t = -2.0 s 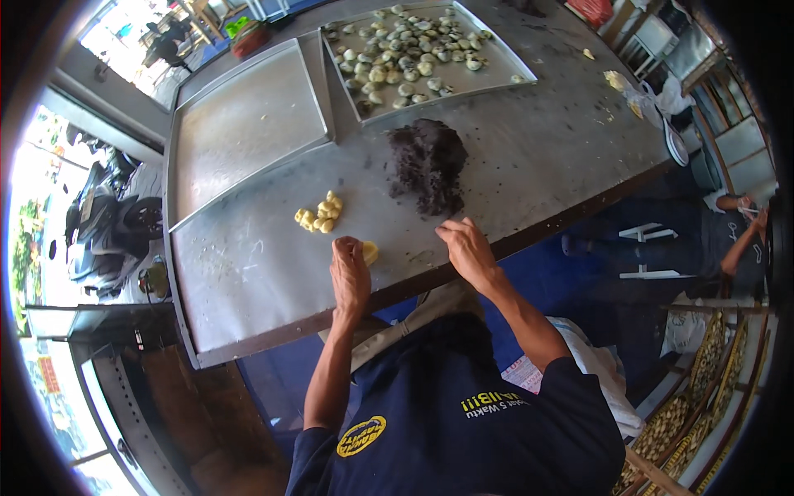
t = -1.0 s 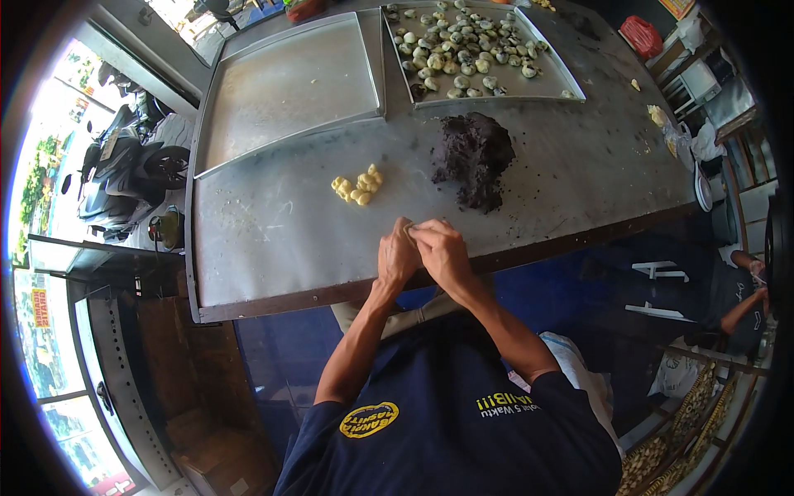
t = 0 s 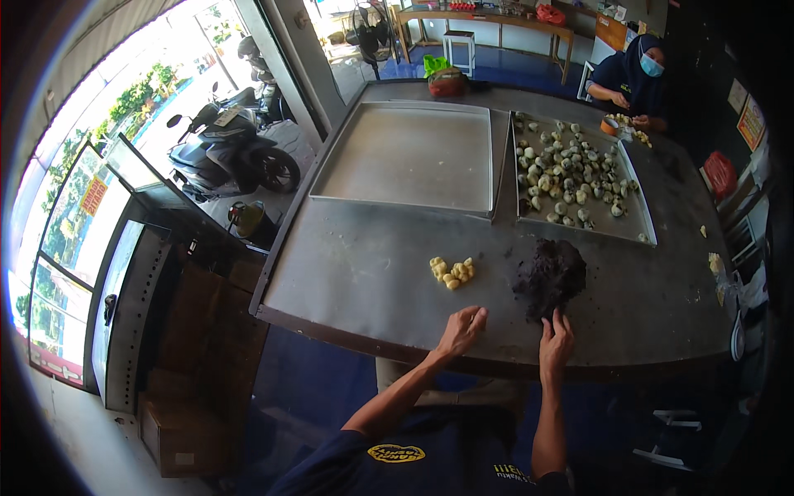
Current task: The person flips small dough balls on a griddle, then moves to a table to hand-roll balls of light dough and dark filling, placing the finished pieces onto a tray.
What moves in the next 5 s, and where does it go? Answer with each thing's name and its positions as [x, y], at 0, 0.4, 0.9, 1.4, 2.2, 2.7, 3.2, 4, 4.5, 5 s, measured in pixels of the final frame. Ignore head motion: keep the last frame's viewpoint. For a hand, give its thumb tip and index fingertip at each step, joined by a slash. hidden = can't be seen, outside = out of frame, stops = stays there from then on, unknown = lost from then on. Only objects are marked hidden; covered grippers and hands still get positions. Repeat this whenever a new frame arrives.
light dough piece: hidden hidden hidden hidden hidden hidden [458, 322] [459, 319] [457, 317] [495, 313]
left hand: [487, 314]/[482, 322] [487, 331]/[490, 321] [472, 293]/[468, 295] [468, 326]/[470, 317] [443, 261]/[443, 254] [465, 308]/[461, 301] [493, 295]/[488, 276] [459, 315]/[455, 306] [456, 309]/[453, 303] [491, 302]/[493, 306]
right hand: [548, 321]/[559, 310] [545, 326]/[555, 312] [537, 312]/[553, 305] [534, 313]/[551, 303] [548, 325]/[559, 310] [555, 325]/[560, 313] [555, 327]/[560, 317] [548, 330]/[556, 317] [554, 325]/[559, 320] [532, 339]/[534, 321]

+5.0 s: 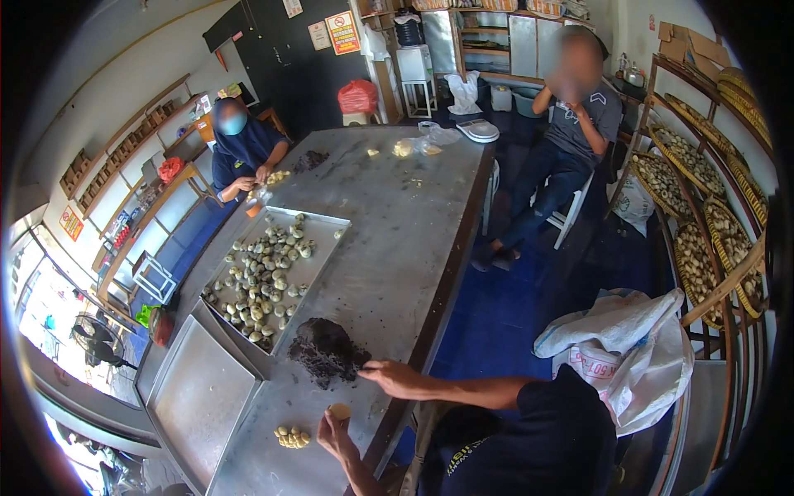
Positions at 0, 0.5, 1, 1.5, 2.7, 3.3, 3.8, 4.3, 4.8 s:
light dough piece: [339, 412] [338, 418] [338, 425] [337, 432] hidden hidden [334, 433] hidden hidden
left hand: [327, 412]/[335, 408] [349, 416]/[342, 414] [346, 419]/[339, 424] [349, 424]/[340, 423] [313, 428]/[316, 422] [338, 424]/[334, 422] [306, 415]/[307, 415] [338, 434]/[334, 427] [289, 437]/[283, 435]
right hand: [377, 383]/[362, 376] [347, 423]/[335, 422] [340, 427]/[334, 424] [341, 431]/[333, 409] [341, 368]/[339, 356] [369, 372]/[357, 365] [364, 362]/[354, 348] [370, 376]/[358, 352] [373, 353]/[364, 345]

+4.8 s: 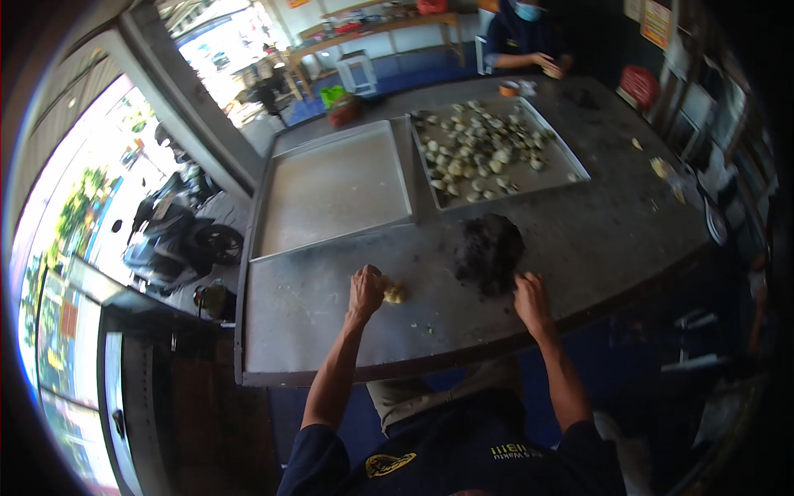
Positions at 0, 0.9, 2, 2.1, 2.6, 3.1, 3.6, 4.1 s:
small lump of dark filling: hidden hidden [490, 308] [484, 309] [451, 315] [449, 319] [446, 323] hidden
left hand: [382, 281]/[378, 275] [450, 293]/[442, 282] [421, 325]/[418, 314] [418, 319]/[412, 311] [427, 312]/[432, 310] [449, 324]/[441, 314] [454, 328]/[449, 318] [422, 301]/[440, 310]
right hand: [516, 290]/[516, 278] [520, 300]/[521, 286] [495, 318]/[484, 310] [478, 316]/[466, 306] [457, 327]/[452, 305] [447, 325]/[443, 315] [444, 322]/[452, 303] [504, 294]/[506, 282]

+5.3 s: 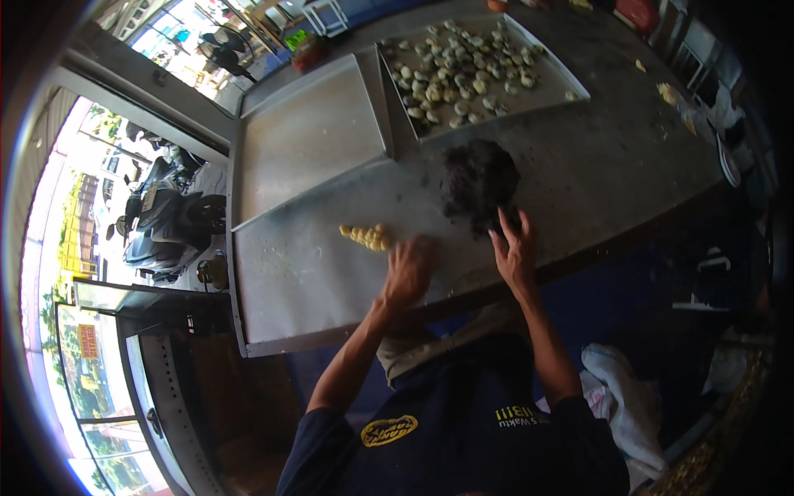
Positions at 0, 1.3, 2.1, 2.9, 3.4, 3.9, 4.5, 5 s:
light dough piece: hidden hidden hidden [452, 239] [440, 249] [427, 260] hidden hidden
left hand: [431, 263]/[434, 248] [442, 230]/[432, 222] [434, 238]/[426, 228] [444, 241]/[445, 235] [440, 257]/[433, 254] [444, 265]/[442, 254] [406, 235]/[422, 241] [425, 251]/[421, 245]
right hand: [495, 231]/[501, 211] [514, 227]/[514, 207] [527, 230]/[528, 212] [511, 246]/[507, 225] [431, 267]/[424, 254] [428, 272]/[429, 235] [473, 204]/[483, 183] [485, 232]/[493, 214]

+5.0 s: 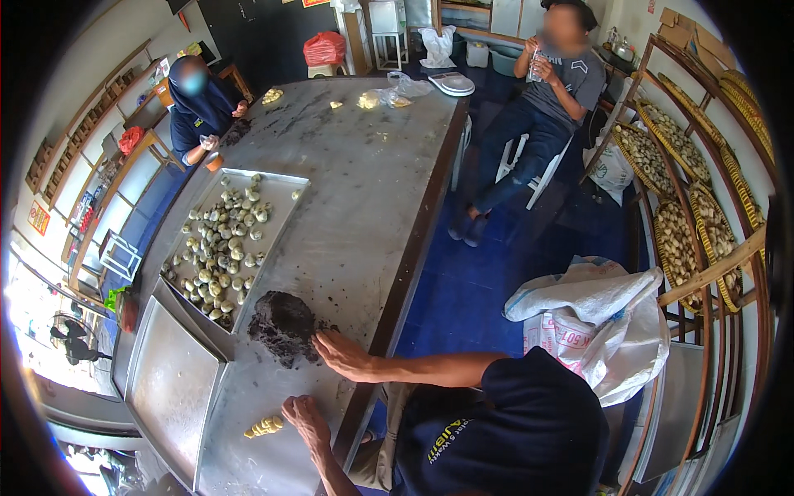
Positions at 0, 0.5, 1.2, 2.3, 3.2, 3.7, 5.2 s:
light dough piece: hidden [307, 413] [194, 327] hidden hidden hidden hidden
light dough piece: hidden hidden hidden hidden [315, 405] [316, 388] [306, 406]
left hand: [304, 401]/[300, 399] [274, 386]/[275, 392] [258, 421]/[243, 410] [300, 380]/[286, 381] [313, 408]/[302, 407] [310, 394]/[312, 387] [304, 405]/[313, 403]
right hand: [324, 351]/[315, 336] [322, 349]/[307, 330] [321, 346]/[311, 330] [337, 336]/[327, 327] [355, 339]/[340, 333] [323, 388]/[307, 381] [321, 353]/[315, 355]

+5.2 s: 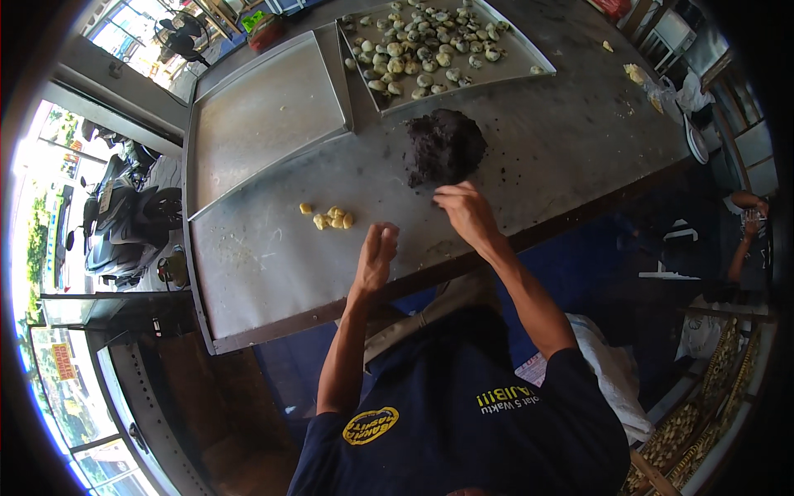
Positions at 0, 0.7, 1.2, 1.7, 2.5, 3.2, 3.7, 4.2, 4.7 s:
light dough piece: [305, 208] [305, 208] [305, 208] hidden hidden [380, 239] [385, 232] [391, 225] hidden
small lump of dark filling: hidden hidden [470, 190] hidden hidden [456, 198] [397, 211] hidden hidden
left hand: [388, 229]/[397, 234] [382, 197]/[376, 194] [381, 223]/[378, 203] [316, 228]/[314, 216] [401, 214]/[391, 195] [382, 242]/[368, 236] [386, 215]/[396, 211] [403, 230]/[393, 217] [409, 230]/[402, 226]
right hand: [448, 202]/[440, 197] [460, 205]/[447, 190] [469, 197]/[472, 181] [482, 196]/[485, 178] [465, 205]/[462, 195] [465, 224]/[464, 203] [400, 230]/[397, 208] [391, 239]/[394, 240] [400, 230]/[401, 206]

